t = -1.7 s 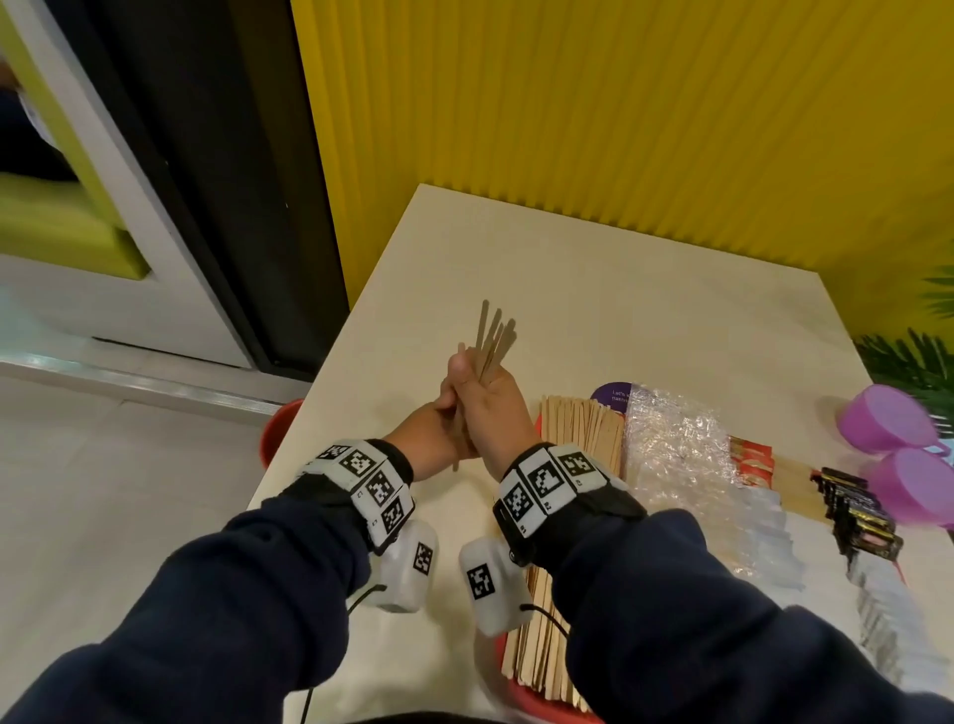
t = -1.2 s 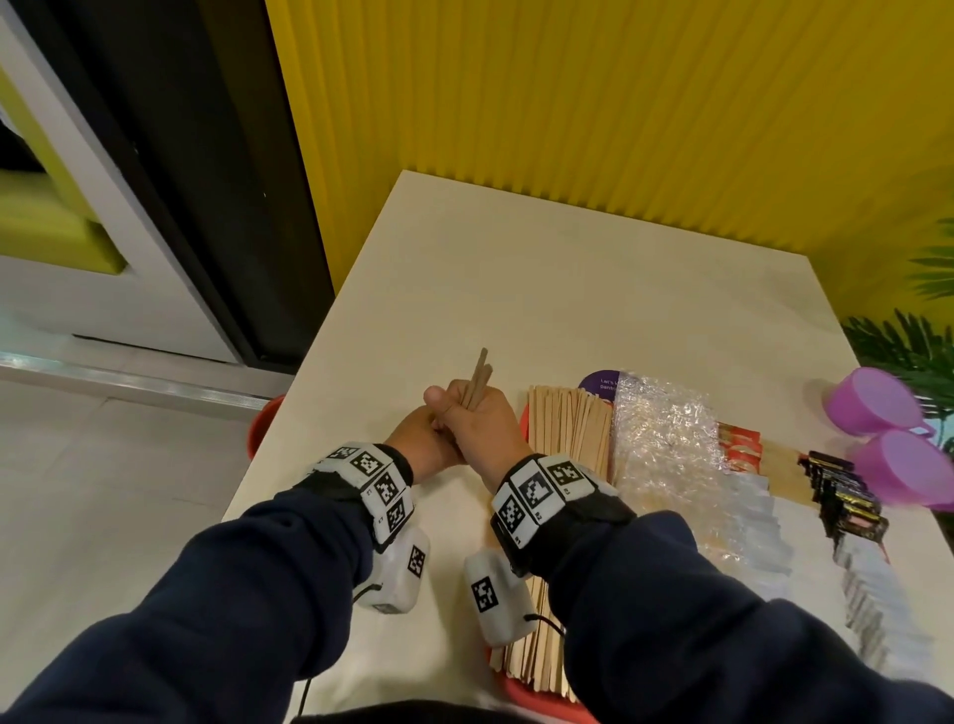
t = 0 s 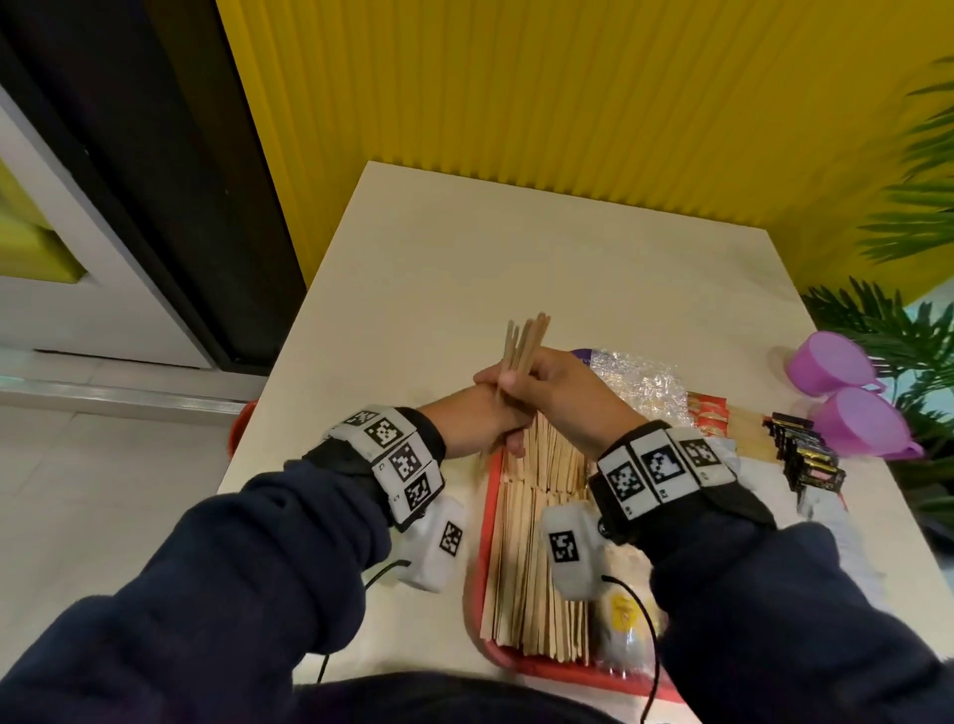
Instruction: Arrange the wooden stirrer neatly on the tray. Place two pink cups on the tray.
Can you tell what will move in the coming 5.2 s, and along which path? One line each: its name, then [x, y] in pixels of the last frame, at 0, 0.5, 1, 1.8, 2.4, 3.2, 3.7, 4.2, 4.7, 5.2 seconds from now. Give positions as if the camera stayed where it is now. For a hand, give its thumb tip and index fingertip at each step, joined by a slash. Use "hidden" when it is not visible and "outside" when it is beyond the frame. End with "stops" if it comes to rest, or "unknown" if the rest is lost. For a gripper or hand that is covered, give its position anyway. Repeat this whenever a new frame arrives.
bundle of wooden stirrers: [519, 366] [591, 486] [569, 435] [560, 426] [548, 424] [555, 432] hidden hidden hidden hidden
red tray with stirrers and sachets: [674, 530] [674, 530] [674, 530] [674, 530] [674, 530] [674, 530] [674, 530] [686, 546] [672, 531] [625, 466]
left hand: [526, 415]/[524, 437] [525, 512]/[512, 482] [528, 457]/[514, 399] [538, 450]/[525, 391] [540, 449]/[523, 391] [526, 442]/[526, 401] [489, 486]/[486, 444] [471, 528]/[461, 519] [457, 519]/[446, 516] [425, 464]/[413, 464]
right hand: [492, 369]/[480, 378] [580, 457]/[574, 463] [562, 408]/[576, 407] [571, 404]/[565, 402] [565, 429]/[556, 423] [665, 438]/[618, 409] [823, 515]/[784, 484] [907, 614]/[895, 587] [868, 597]/[839, 575] [805, 516]/[783, 503]

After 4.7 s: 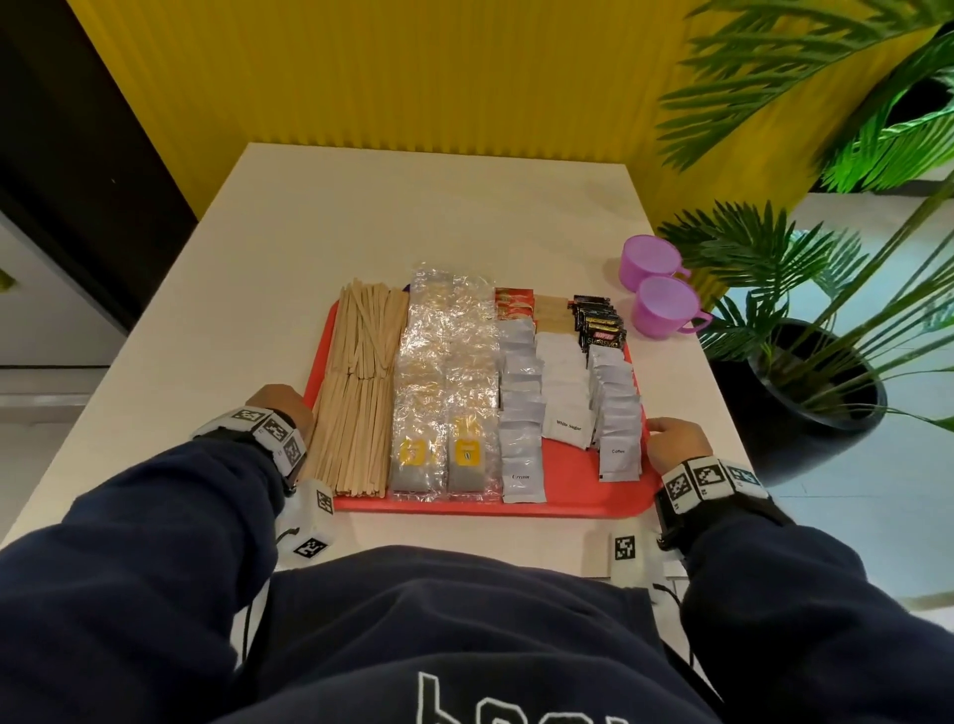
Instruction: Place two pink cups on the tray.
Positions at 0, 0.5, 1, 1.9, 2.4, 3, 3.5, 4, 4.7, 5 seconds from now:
red tray with stirrers and sachets: [477, 400] [442, 356] [408, 307] [384, 285] stops
pink plastic cup: [665, 306] [665, 306] [665, 306] [665, 306] [665, 306] [665, 306] [665, 306] [658, 304] [603, 262] [596, 270]
left hand: [295, 414]/[293, 418] [269, 375]/[265, 380] [247, 334]/[245, 337] [233, 300]/[227, 303] [236, 302]/[229, 303] [333, 244]/[341, 232] [509, 266]/[519, 259] [607, 303]/[605, 309] [617, 274]/[626, 287] [600, 276]/[606, 283]
right hand: [651, 436]/[639, 427] [602, 380]/[595, 377] [556, 330]/[550, 330] [523, 307]/[524, 302] [523, 304]/[525, 300] [567, 359]/[570, 351] [703, 341]/[719, 334] [678, 325]/[677, 332] [618, 295]/[619, 280] [603, 298]/[600, 276]

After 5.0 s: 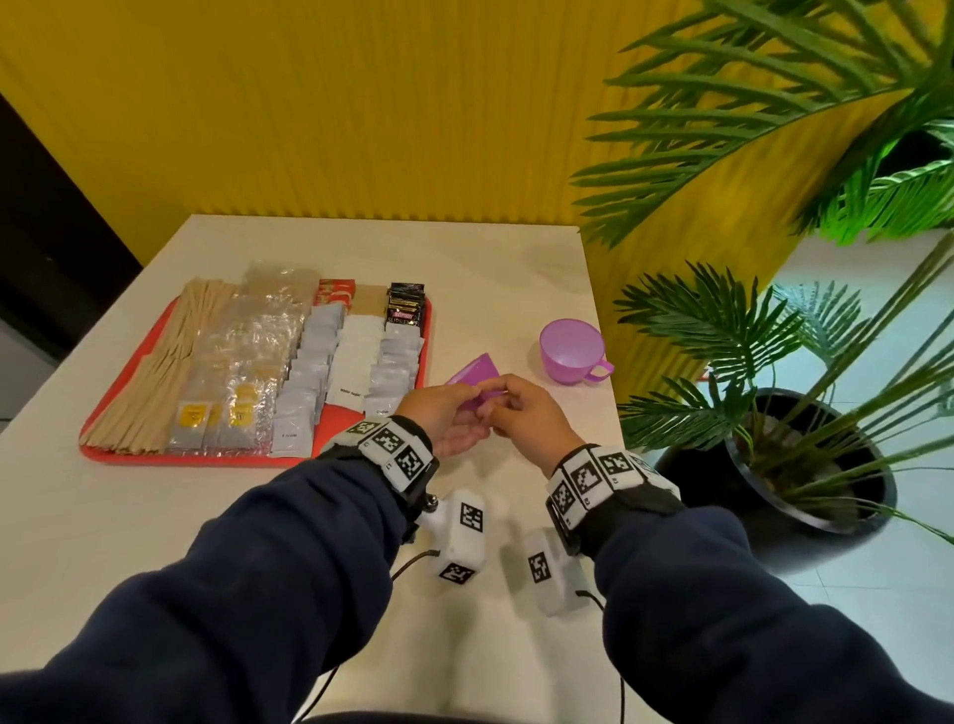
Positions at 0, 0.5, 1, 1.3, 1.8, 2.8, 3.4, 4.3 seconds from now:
pink plastic cup: [474, 381] [426, 337] [417, 318] [439, 364] [444, 387] [449, 388] stops
pink plastic cup: [571, 351] [570, 350] [559, 347] [515, 324] [462, 323] stops
left hand: [479, 387]/[487, 395] [439, 365]/[445, 374] [415, 350]/[419, 352] [425, 398]/[428, 403] [436, 421]/[434, 433] [445, 442]/[456, 437] [300, 429]/[305, 443] [288, 451]/[297, 449]
right hand: [484, 412]/[471, 392] [598, 349]/[597, 332] [578, 374]/[574, 367] [529, 349]/[522, 351] [486, 353]/[480, 352] [462, 429]/[455, 431] [492, 419]/[480, 420] [498, 411]/[492, 407]

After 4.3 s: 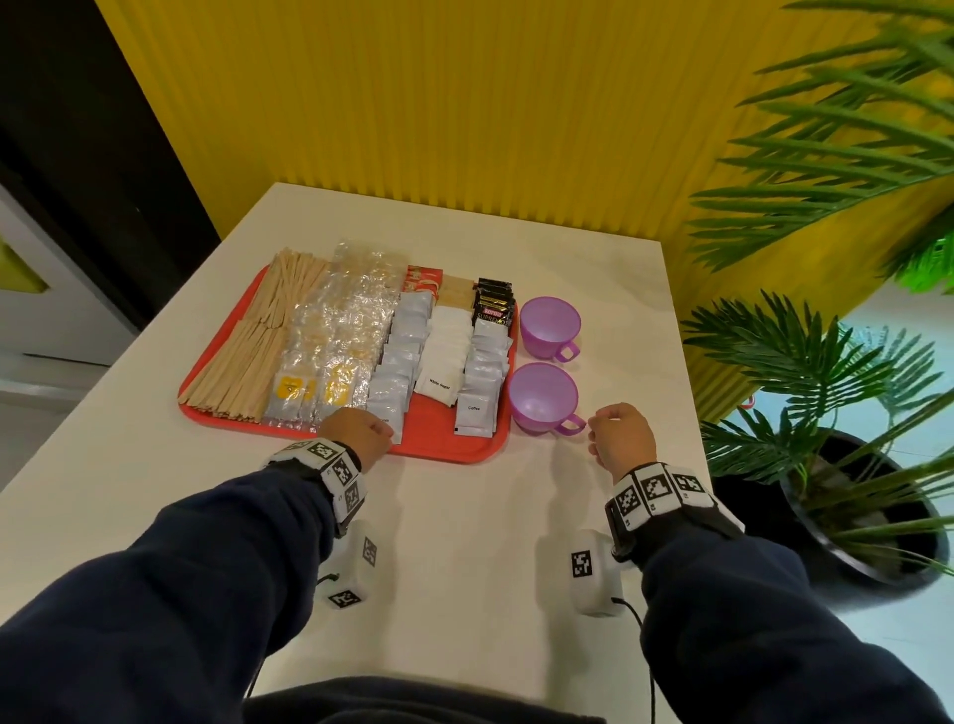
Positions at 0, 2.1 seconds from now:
left hand: [383, 434]/[388, 433] [242, 425]/[234, 435]
right hand: [592, 422]/[587, 418] [481, 460]/[473, 470]

